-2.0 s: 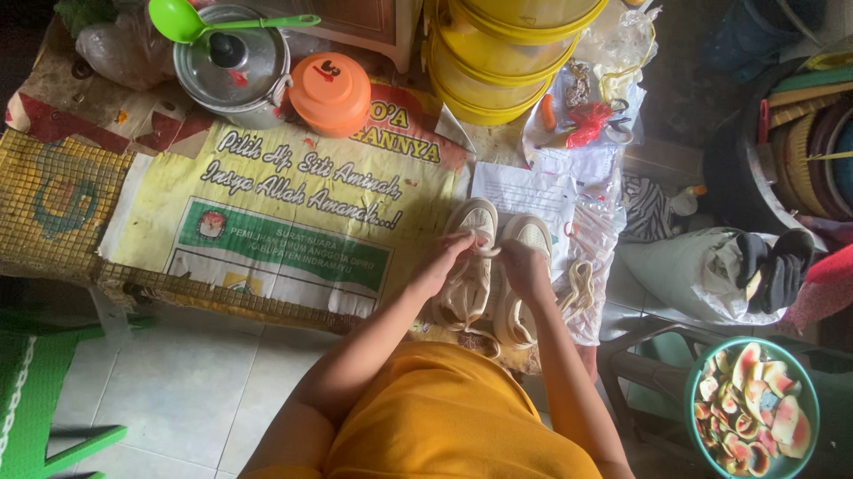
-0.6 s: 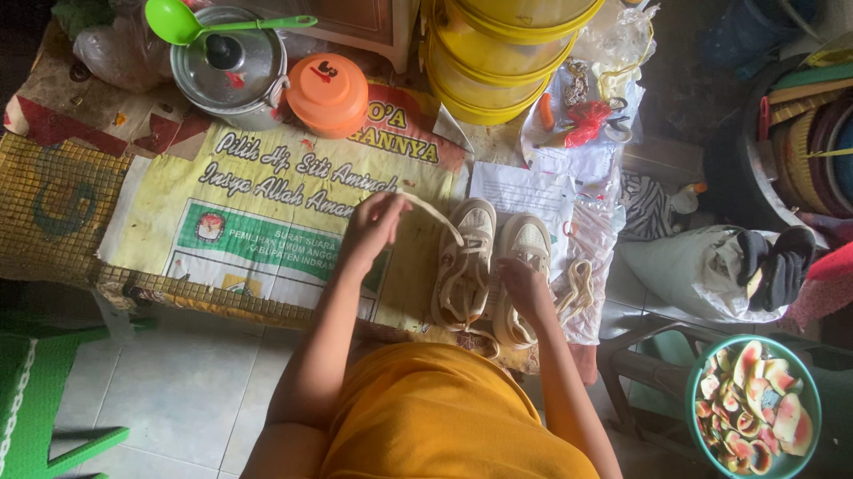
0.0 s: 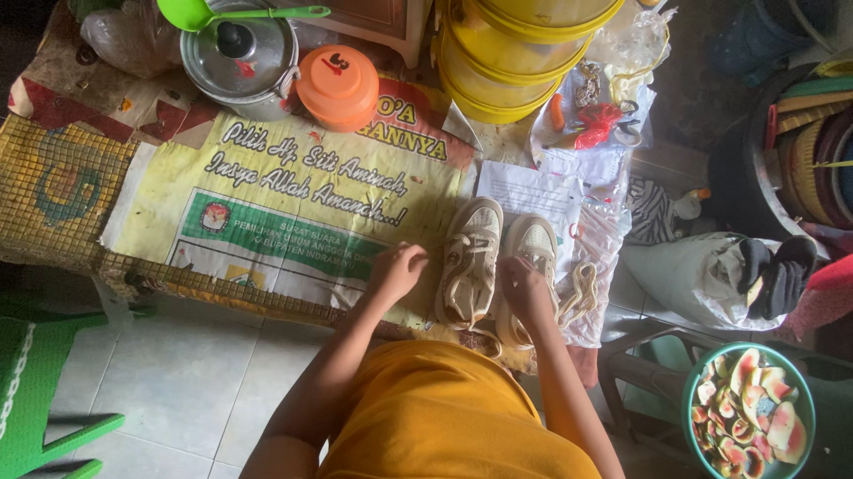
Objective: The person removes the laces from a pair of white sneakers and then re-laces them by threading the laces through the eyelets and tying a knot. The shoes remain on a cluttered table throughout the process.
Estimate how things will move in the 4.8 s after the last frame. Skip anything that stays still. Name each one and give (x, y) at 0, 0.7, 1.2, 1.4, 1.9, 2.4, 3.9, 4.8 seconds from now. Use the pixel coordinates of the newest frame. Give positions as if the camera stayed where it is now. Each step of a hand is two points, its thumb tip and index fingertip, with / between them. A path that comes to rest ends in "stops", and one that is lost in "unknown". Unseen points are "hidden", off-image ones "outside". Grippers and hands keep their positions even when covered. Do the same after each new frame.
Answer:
white sneaker: (471, 263) (471, 263) (470, 264) (471, 262) (470, 266) (470, 266) (444, 258) (443, 262)
cream flat shoelace: (467, 255) (473, 254) (478, 250) (477, 247) (482, 255) (485, 243) (451, 247) (455, 251)
left hand: (423, 260)/(421, 257) (478, 241)/(471, 239) (486, 231)/(482, 226) (471, 248)/(472, 236) (464, 232)/(459, 231) (498, 233)/(488, 215) (436, 255)/(429, 239) (458, 246)/(459, 242)
right hand: (502, 267)/(499, 263) (492, 291)/(488, 279) (479, 253)/(481, 249) (486, 241)/(480, 246) (513, 239)/(505, 236) (502, 246)/(498, 244) (469, 268)/(479, 254) (474, 270)/(474, 267)

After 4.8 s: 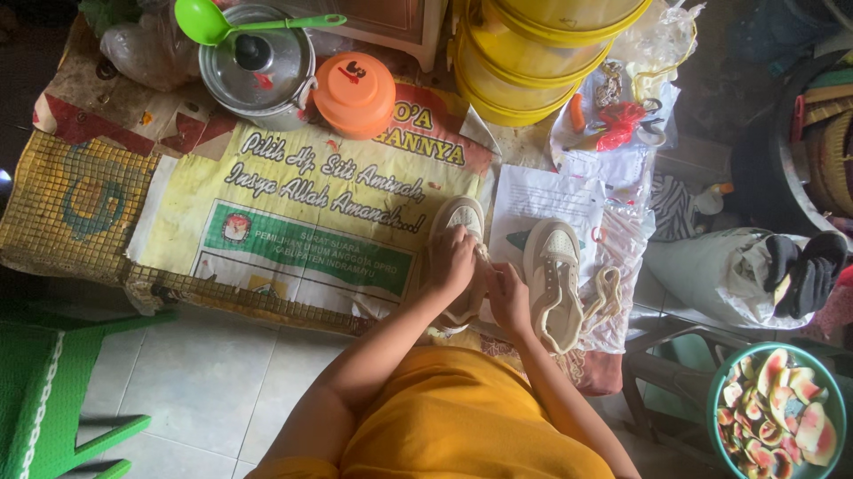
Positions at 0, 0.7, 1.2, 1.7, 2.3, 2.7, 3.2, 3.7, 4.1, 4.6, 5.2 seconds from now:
cream flat shoelace: (469, 253) (471, 255) (468, 249) (467, 252) (463, 252) (458, 259) (465, 260) (465, 266) (460, 263) (468, 262) (468, 299)
left hand: (471, 248)/(473, 243) (466, 266)/(465, 254) (460, 244)/(460, 248) (469, 252)/(464, 257) (469, 274)/(457, 280) (451, 252)/(449, 251) (465, 265)/(461, 261) (452, 274)/(455, 276) (461, 263)/(455, 261) (469, 266)/(467, 265) (494, 361)/(498, 358)
right hand: (489, 272)/(488, 269) (488, 271)/(491, 268) (491, 272)/(493, 268) (485, 275)/(488, 266) (469, 271)/(469, 247) (467, 281)/(465, 263) (458, 302)/(463, 274) (482, 277)/(490, 272) stops

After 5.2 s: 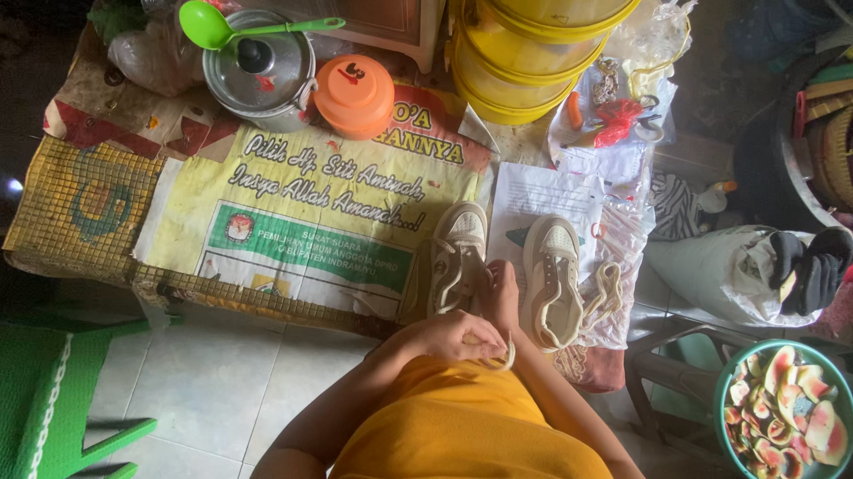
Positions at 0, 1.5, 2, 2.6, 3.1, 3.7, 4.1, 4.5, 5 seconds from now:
cream flat shoelace: (469, 295) (460, 265) (457, 262) (454, 263) (445, 261) (454, 264) (447, 261) (472, 282) (468, 265)
left hand: (495, 356)/(499, 353) (443, 275)/(443, 257) (441, 267)/(436, 255) (439, 265)/(435, 258) (490, 284)/(492, 265) (574, 397)/(602, 385) (572, 450)/(619, 454) (464, 278)/(469, 238) (451, 267)/(457, 251)
right hand: (479, 274)/(490, 269) (465, 265)/(465, 254) (467, 261)/(461, 251) (461, 270)/(454, 260) (464, 268)/(464, 266) (464, 269)/(466, 268) (464, 261)/(465, 258) (478, 257)/(477, 253) (475, 268)/(481, 249)

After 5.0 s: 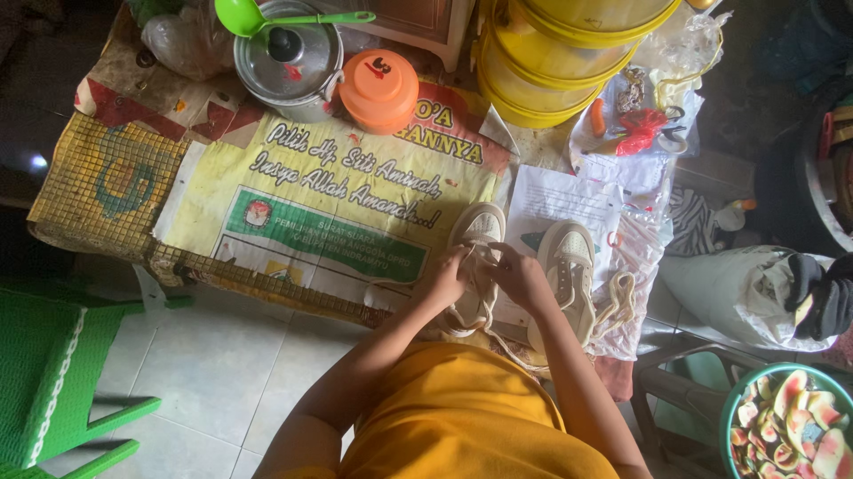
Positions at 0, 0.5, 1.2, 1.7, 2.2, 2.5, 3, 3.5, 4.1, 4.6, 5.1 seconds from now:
cream flat shoelace: (481, 266) (488, 265) (496, 278) (505, 305) (491, 307) (482, 266) (482, 261) (485, 256) (518, 258) (539, 258) (536, 211)
left hand: (464, 268)/(471, 252) (461, 262)/(464, 243) (455, 259)/(458, 243) (456, 260)/(458, 243) (470, 272)/(461, 243) (485, 283)/(459, 234) (493, 288)/(458, 236) (492, 287)/(448, 236) (487, 287)/(445, 237) (489, 280)/(451, 229) (521, 239)/(523, 244)
right hand: (489, 270)/(495, 252) (505, 260)/(500, 260) (519, 292)/(512, 295) (539, 324)/(536, 319) (509, 272)/(502, 264) (491, 241)/(489, 239) (486, 235)/(484, 236) (502, 239)/(499, 233) (557, 253)/(559, 245) (590, 248)/(594, 239) (598, 191)/(607, 183)

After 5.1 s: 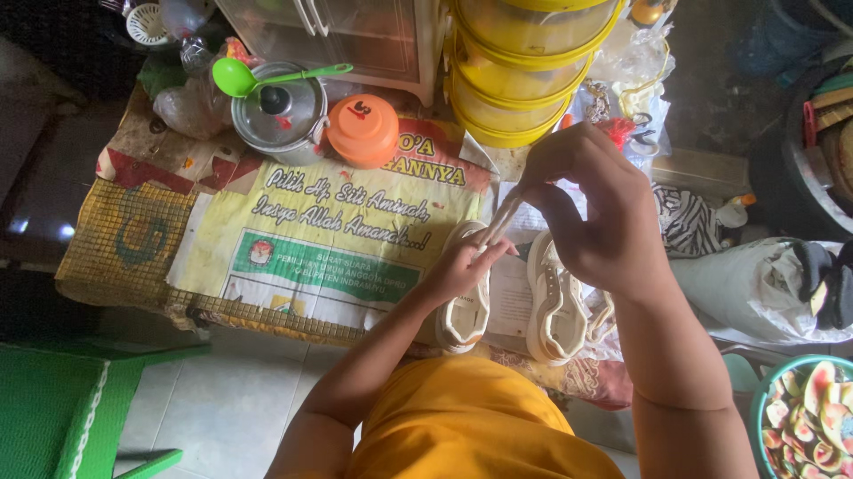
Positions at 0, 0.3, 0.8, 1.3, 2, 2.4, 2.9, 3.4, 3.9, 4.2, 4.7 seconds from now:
white sneaker: (464, 289) (462, 292) (459, 286) (459, 286) (459, 286) (459, 286) (459, 286) (459, 286) (465, 277) (493, 284) (508, 284)
white sneaker: (556, 298) (556, 298) (556, 298) (556, 298) (556, 298) (556, 298) (556, 298) (556, 298) (556, 298) (570, 310) (561, 307)
cream flat shoelace: (501, 218) (505, 218) (568, 181) (626, 209) (550, 281) (520, 268) (490, 261) (428, 254) (437, 257) stops
left hand: (504, 250)/(508, 255) (500, 247)/(509, 254) (507, 242)/(519, 240) (508, 265)/(501, 251) (550, 301)/(547, 273) (501, 291)/(515, 269) (459, 309)/(469, 320) (426, 286)/(418, 277) (450, 303)/(437, 278) (465, 318)/(464, 279) (462, 312)/(466, 278)
right hand: (531, 189)/(532, 181) (539, 192)/(541, 184) (655, 122)/(666, 132) unknown

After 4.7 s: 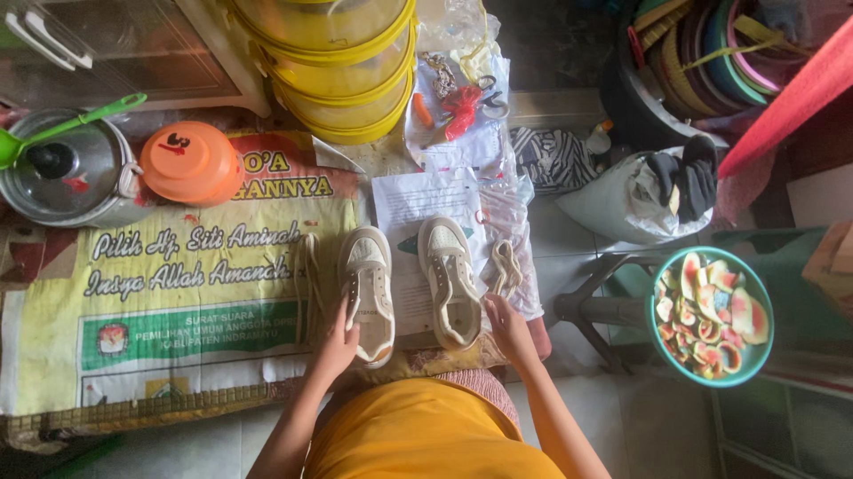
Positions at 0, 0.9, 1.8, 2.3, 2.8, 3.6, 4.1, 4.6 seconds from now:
cream flat shoelace: (505, 270) (512, 252) (604, 170) (644, 186) (599, 255) (539, 273) (480, 293) (482, 297)
left hand: (355, 326)/(346, 290) (434, 308)/(428, 270) (525, 256)/(529, 210) (537, 259)/(535, 209) (503, 237)/(515, 243) (492, 290)/(483, 267) (437, 269)/(420, 253) (430, 268)/(422, 252)
right hand: (484, 309)/(487, 295) (526, 251)/(518, 241) (729, 141)/(728, 109) (817, 173)/(794, 140) (703, 260)/(682, 226) (593, 201)/(579, 176) (434, 243)/(423, 246) (425, 245)/(412, 245)

